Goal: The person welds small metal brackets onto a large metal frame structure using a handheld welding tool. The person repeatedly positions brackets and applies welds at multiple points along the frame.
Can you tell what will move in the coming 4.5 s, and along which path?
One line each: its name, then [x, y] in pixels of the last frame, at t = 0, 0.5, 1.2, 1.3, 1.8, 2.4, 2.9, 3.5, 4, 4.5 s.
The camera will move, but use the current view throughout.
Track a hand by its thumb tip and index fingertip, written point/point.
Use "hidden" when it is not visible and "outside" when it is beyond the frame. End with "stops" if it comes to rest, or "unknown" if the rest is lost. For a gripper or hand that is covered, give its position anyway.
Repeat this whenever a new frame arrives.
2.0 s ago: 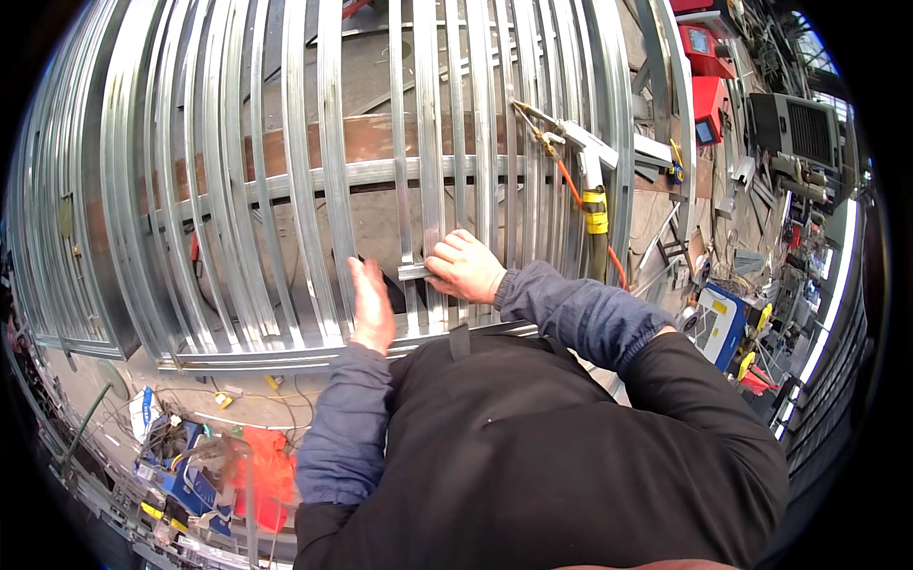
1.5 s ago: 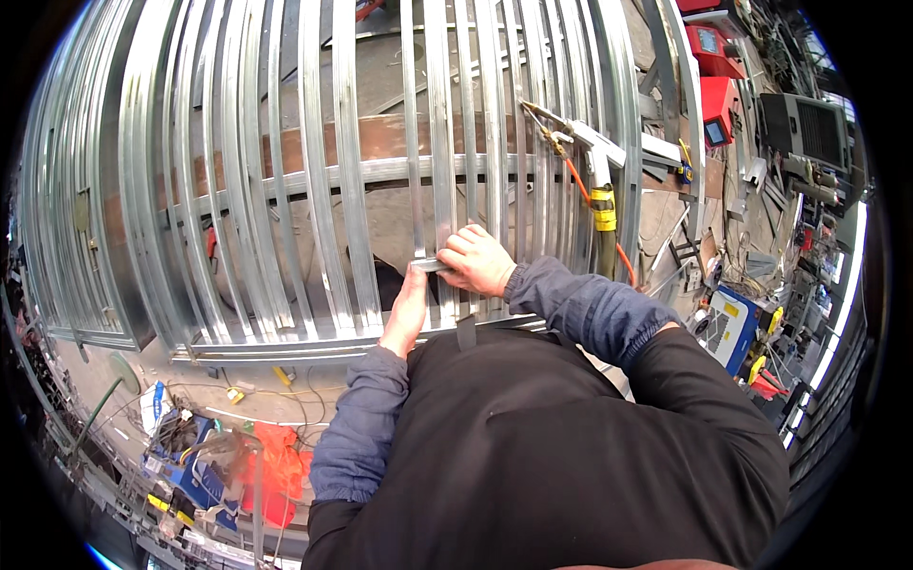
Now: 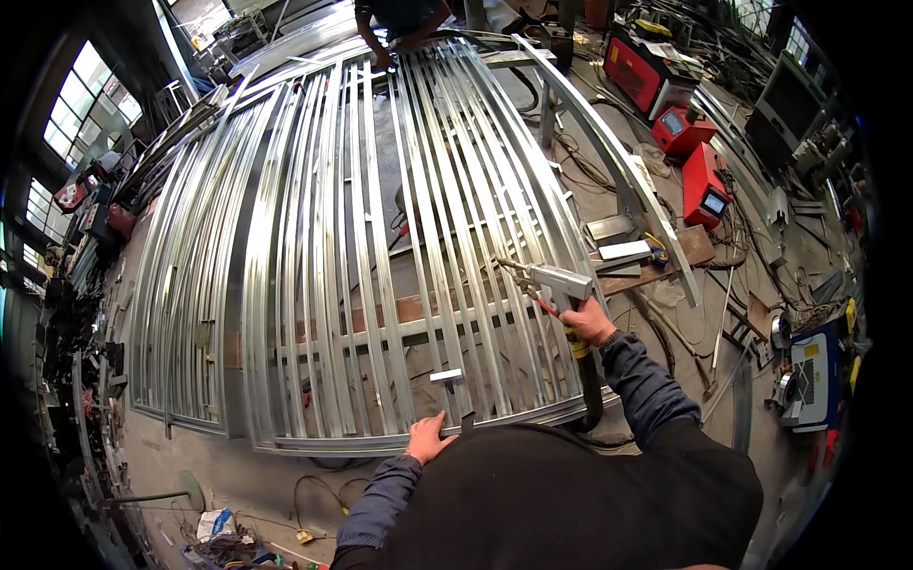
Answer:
handheld welding gun with yellow grip: [564, 289] [526, 359] [475, 377] [475, 377] [473, 376] [471, 379] [470, 378] [472, 380] [474, 381] [516, 325]
left hand: [457, 437]/[441, 410] [456, 441]/[439, 403] [457, 452]/[416, 426] [458, 458]/[418, 435] [456, 468]/[420, 439] [454, 470]/[420, 439] unknown
right hand: [561, 316]/[554, 295] [524, 374]/[528, 362] [484, 389]/[488, 384] [481, 389]/[487, 386] [479, 386]/[487, 385] [478, 388]/[485, 389] [476, 388]/[486, 388] [478, 391]/[486, 391] [481, 393]/[492, 391] [519, 322]/[518, 332]

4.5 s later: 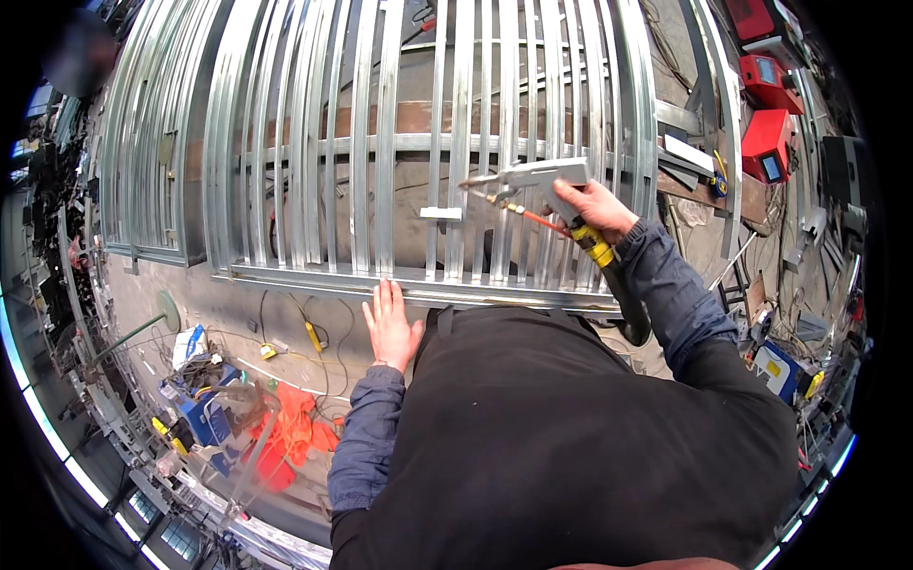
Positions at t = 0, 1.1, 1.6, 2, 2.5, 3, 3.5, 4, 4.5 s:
handheld welding gun with yellow grip: [551, 182] [591, 169] [591, 169] [591, 169] [591, 169] [591, 169] [600, 170] [595, 168] [554, 205]
small silver metal spacer bracket: [441, 214] [443, 213] [439, 221] [412, 208] [423, 208] stops
long wide galvanized steel bar: [387, 125] [353, 112] [358, 110] [362, 113] [375, 110] [387, 120] [401, 128] [404, 95] [399, 89]
left hand: [418, 322]/[392, 282] [407, 264]/[399, 236] [412, 265]/[407, 235] [412, 266]/[393, 230] [413, 266]/[407, 235] [410, 268]/[404, 234] [410, 299]/[398, 238] [411, 299]/[397, 240] [414, 287]/[400, 237]
right hand: [555, 181]/[547, 190] [467, 222]/[471, 196] [456, 227]/[457, 219] [431, 219]/[427, 203] [438, 219]/[435, 204] [465, 210]/[468, 189] [593, 187]/[609, 184] [587, 190]/[588, 179] [555, 227]/[557, 211]

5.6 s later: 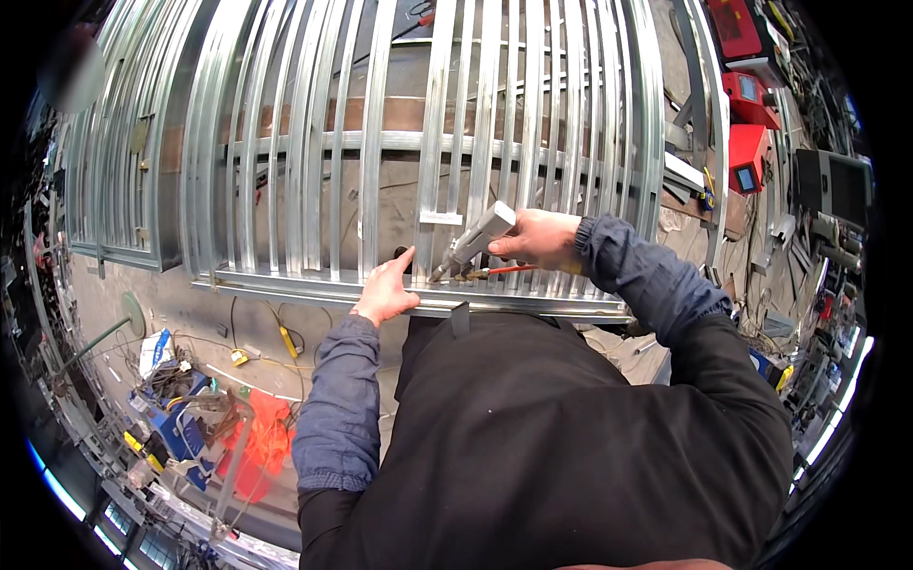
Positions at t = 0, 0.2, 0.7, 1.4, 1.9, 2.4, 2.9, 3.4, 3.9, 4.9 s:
handheld welding gun with yellow grip: [481, 235] [480, 236] [479, 238] [479, 240] [483, 233] [469, 238] [469, 238] [470, 241] [569, 160] [588, 159]
long wide galvanized steel bar: [431, 131] [431, 134] [433, 131] [435, 132] [436, 61] stops
left hand: [413, 298]/[409, 248] [412, 297]/[410, 248] [414, 294]/[410, 248] [412, 293]/[410, 248] [403, 280]/[410, 248] [399, 281]/[409, 248] [382, 271]/[381, 238] [344, 333]/[328, 307] [361, 338]/[348, 313] [350, 283]/[351, 258]
right hand: [490, 251]/[494, 248] [488, 252]/[495, 250] [485, 254]/[493, 249] [486, 261]/[491, 251] [490, 252]/[487, 249] [472, 257]/[476, 252] [471, 259]/[474, 253] [471, 261]/[475, 254] [568, 161]/[554, 166] [581, 192]/[598, 178]

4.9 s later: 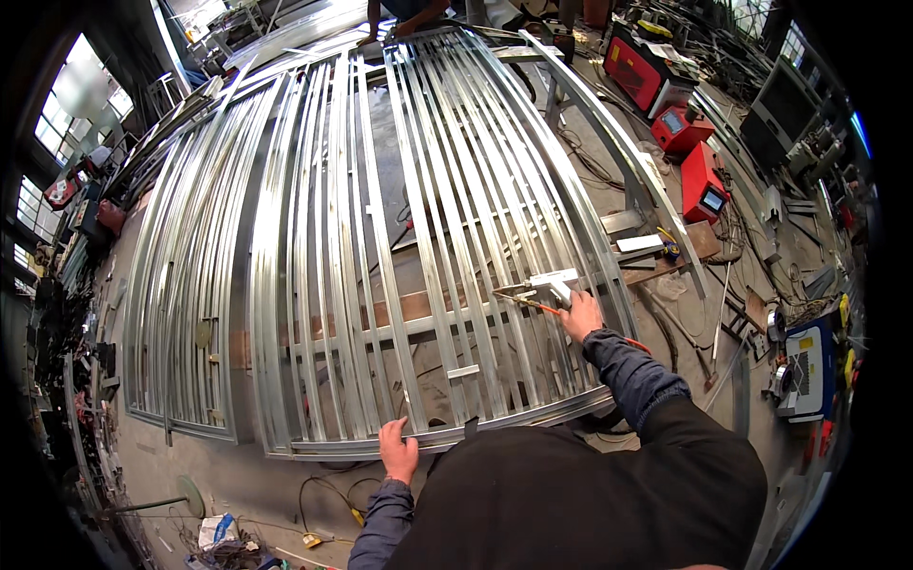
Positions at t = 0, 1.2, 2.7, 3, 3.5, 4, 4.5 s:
small silver metal spacer bracket: [462, 372] [458, 372] [441, 379] stops
left hand: [408, 438]/[405, 419] [428, 433]/[416, 409] [297, 304]/[255, 281] [414, 416]/[396, 391] [432, 436]/[424, 414] stops
right hand: [564, 312]/[573, 294] [476, 375]/[475, 369] [455, 383]/[452, 374] stops

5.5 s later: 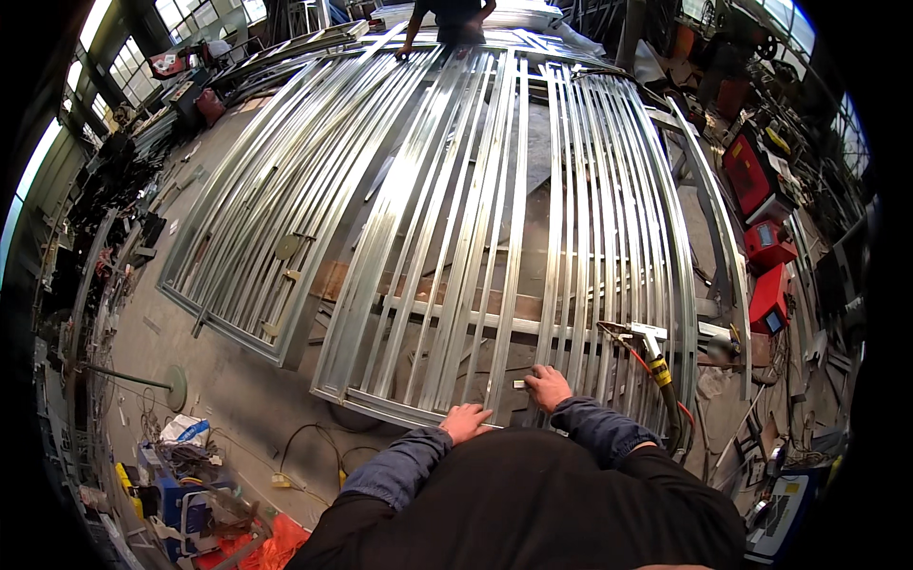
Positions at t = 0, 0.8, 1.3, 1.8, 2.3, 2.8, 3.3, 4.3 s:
left hand: [491, 428]/[491, 409] [465, 378]/[466, 350] [306, 200]/[293, 186] [378, 272]/[368, 255] [472, 409]/[468, 389] [471, 411]/[470, 390] [457, 375]/[450, 348] [416, 271]/[405, 266]

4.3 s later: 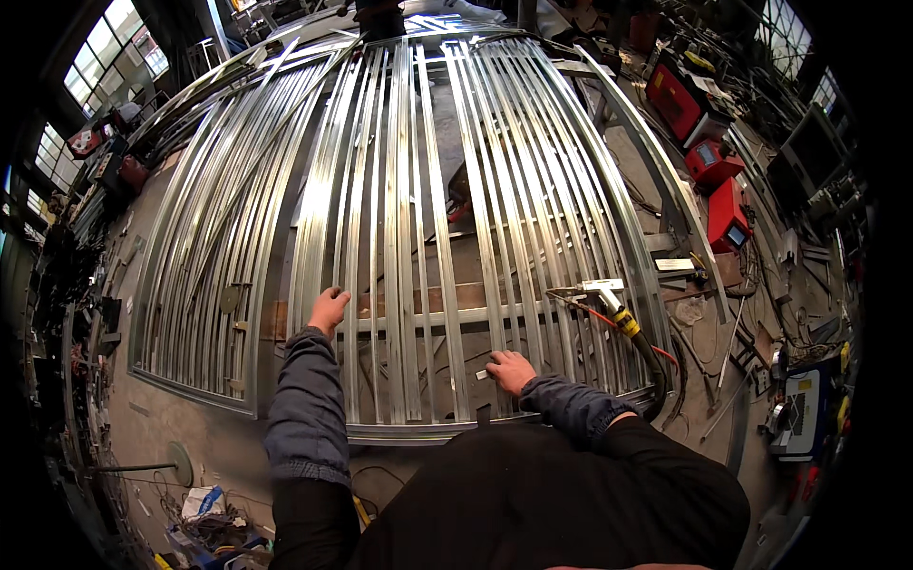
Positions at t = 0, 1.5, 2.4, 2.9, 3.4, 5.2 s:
long narrow galvanized steel bar: hidden [435, 265] [467, 292] [472, 299] [473, 300] [477, 288]
left hand: [349, 292]/[340, 288] [440, 368]/[433, 358] [492, 409]/[473, 388] [492, 409]/[474, 393] [493, 412]/[475, 392] [486, 413]/[484, 388]
right hand: [494, 374]/[489, 369] [493, 381]/[490, 369] [496, 388]/[491, 376] [496, 386]/[492, 375] [501, 383]/[494, 372] [515, 374]/[509, 355]

